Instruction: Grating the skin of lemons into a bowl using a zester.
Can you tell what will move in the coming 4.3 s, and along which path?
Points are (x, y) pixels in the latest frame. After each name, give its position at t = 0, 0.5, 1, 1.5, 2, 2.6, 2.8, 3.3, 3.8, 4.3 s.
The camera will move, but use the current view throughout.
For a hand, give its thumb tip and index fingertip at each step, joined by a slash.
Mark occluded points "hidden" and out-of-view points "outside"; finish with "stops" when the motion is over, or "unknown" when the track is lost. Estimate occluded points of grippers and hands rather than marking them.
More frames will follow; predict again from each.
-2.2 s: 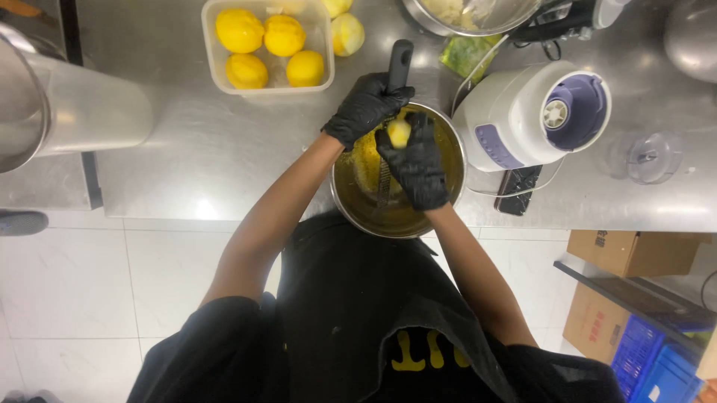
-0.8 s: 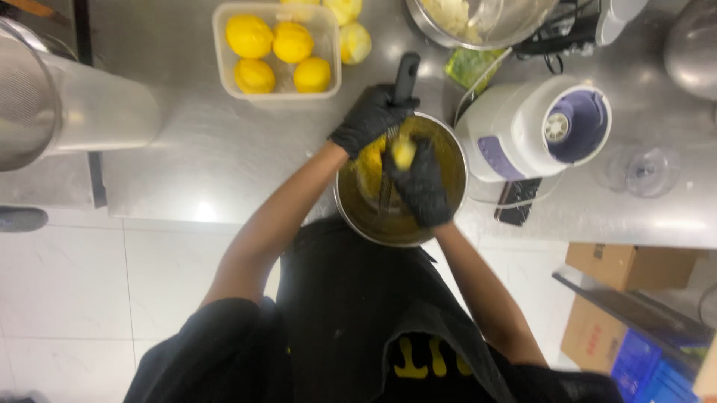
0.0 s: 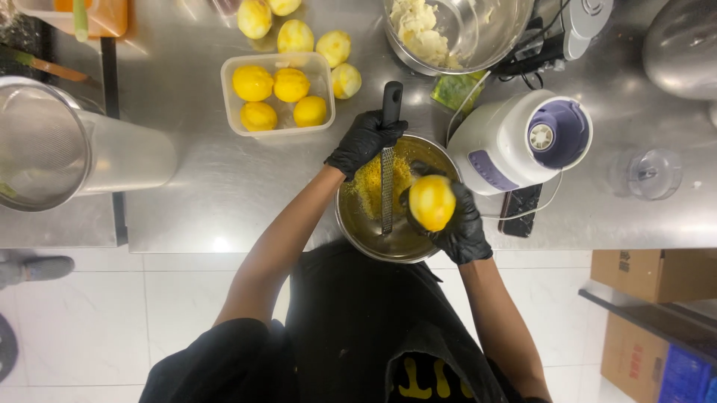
partly zested lemon: (431, 203) (418, 186) (408, 167) (401, 165) (388, 206) (394, 187) (395, 175) (398, 200) (452, 199) (430, 202)
right hand: (450, 171)/(431, 170) (429, 192)/(417, 175) (383, 176)/(407, 148) (384, 171)/(406, 141) (369, 217)/(393, 188) (372, 199)/(391, 173) (376, 187)/(400, 161) (381, 210)/(407, 187) (477, 178)/(442, 174) (448, 203)/(425, 167)

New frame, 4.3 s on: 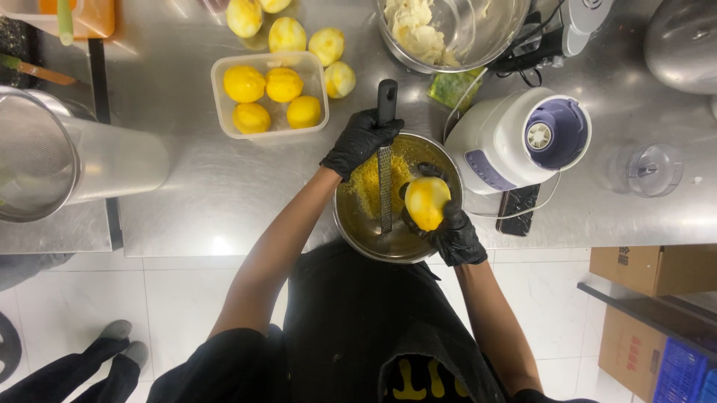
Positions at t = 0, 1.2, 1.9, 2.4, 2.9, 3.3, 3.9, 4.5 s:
partly zested lemon: (427, 203) (400, 194) (394, 184) (393, 206) (412, 211) (429, 213) (408, 162) (392, 188)
right hand: (445, 204)/(422, 166) (382, 200)/(410, 176) (377, 225)/(400, 193) (380, 217)/(398, 182) (407, 199)/(419, 175) (460, 181)/(428, 179) (382, 167)/(410, 139) (370, 194)/(399, 171)

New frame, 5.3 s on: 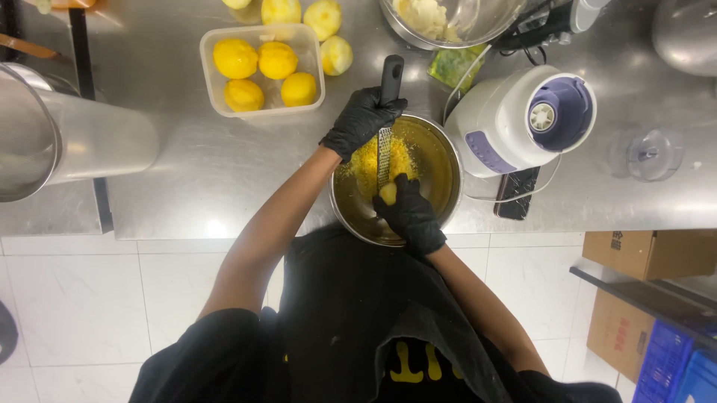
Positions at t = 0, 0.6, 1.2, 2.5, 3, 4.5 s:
partly zested lemon: (389, 194) (426, 180) (430, 173) (405, 146) (394, 171) (422, 190)
right hand: (372, 197)/(401, 171) (454, 176)/(435, 173) (453, 151)/(422, 161) (388, 156)/(418, 126) (376, 180)/(407, 148) (439, 187)/(421, 176)

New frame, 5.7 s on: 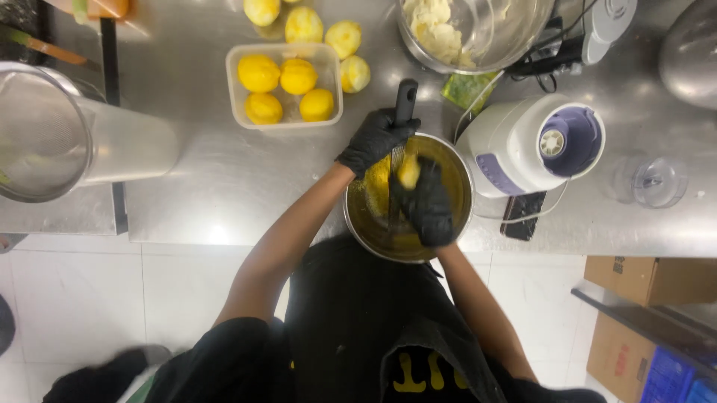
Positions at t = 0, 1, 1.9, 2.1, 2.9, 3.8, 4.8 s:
partly zested lemon: (409, 171) (399, 201) (399, 174) (405, 203) (426, 194) (405, 180) (399, 187)
right hand: (389, 208)/(416, 182) (381, 215)/(410, 185) (383, 183)/(415, 154) (391, 214)/(412, 187) (409, 199)/(419, 167) (386, 186)/(411, 158) (381, 192)/(410, 164)

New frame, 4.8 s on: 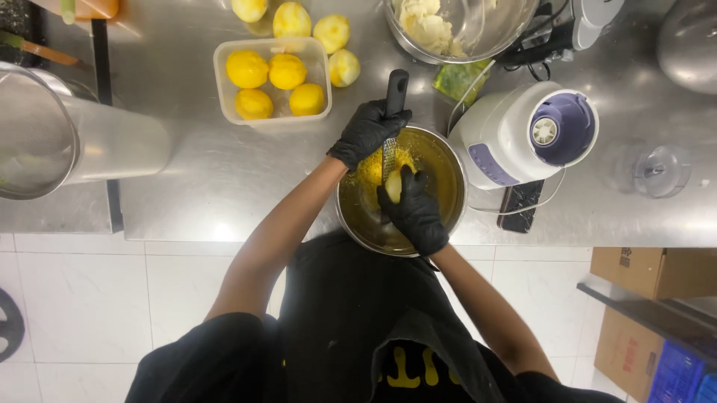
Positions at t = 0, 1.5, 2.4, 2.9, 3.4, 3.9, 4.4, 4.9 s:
partly zested lemon: (394, 186) (391, 195) (393, 169) (431, 201) (435, 203) (398, 169) (414, 164) (413, 171)
left hand: (406, 116)/(403, 118) (408, 122)/(405, 121) (408, 125)/(405, 124) (411, 118)/(403, 122) (413, 123)/(405, 124) (416, 130)/(405, 127) (417, 124)/(409, 125) (411, 122)/(406, 129)
right hand: (377, 192)/(404, 163) (377, 202)/(400, 179) (373, 177)/(407, 146) (453, 183)/(424, 179) (452, 193)/(423, 177) (376, 177)/(408, 142) (393, 177)/(424, 139) (391, 184)/(420, 146)

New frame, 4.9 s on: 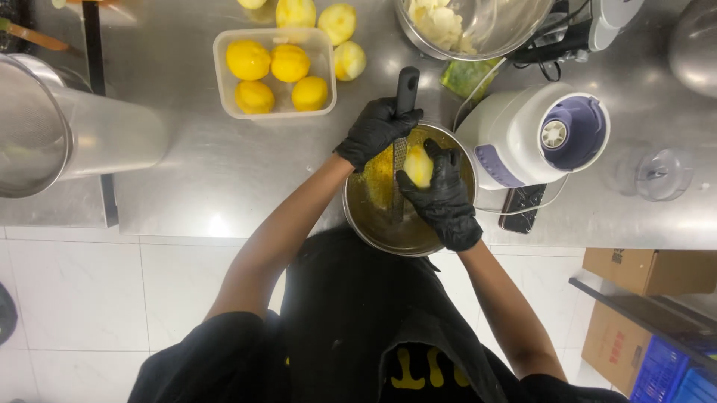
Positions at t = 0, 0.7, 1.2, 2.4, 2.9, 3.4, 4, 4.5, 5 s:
partly zested lemon: (418, 166) (399, 187) (398, 174) (435, 208) (445, 216) (416, 160) (406, 162) (402, 174) (397, 192)
left hand: (418, 115)/(412, 121) (421, 113)/(416, 114) (421, 115)/(415, 115) (421, 109)/(416, 112) (424, 111)/(417, 112) (432, 115)/(418, 117) (421, 117)/(419, 110) (421, 111)/(417, 112) (420, 109)/(415, 109)
right hand: (395, 178)/(425, 140) (383, 195)/(410, 166) (376, 184)/(404, 154) (415, 207)/(402, 171) (485, 203)/(424, 186) (400, 165)/(425, 139) (387, 167)/(416, 145) (383, 179)/(408, 157) (384, 201)/(406, 174)

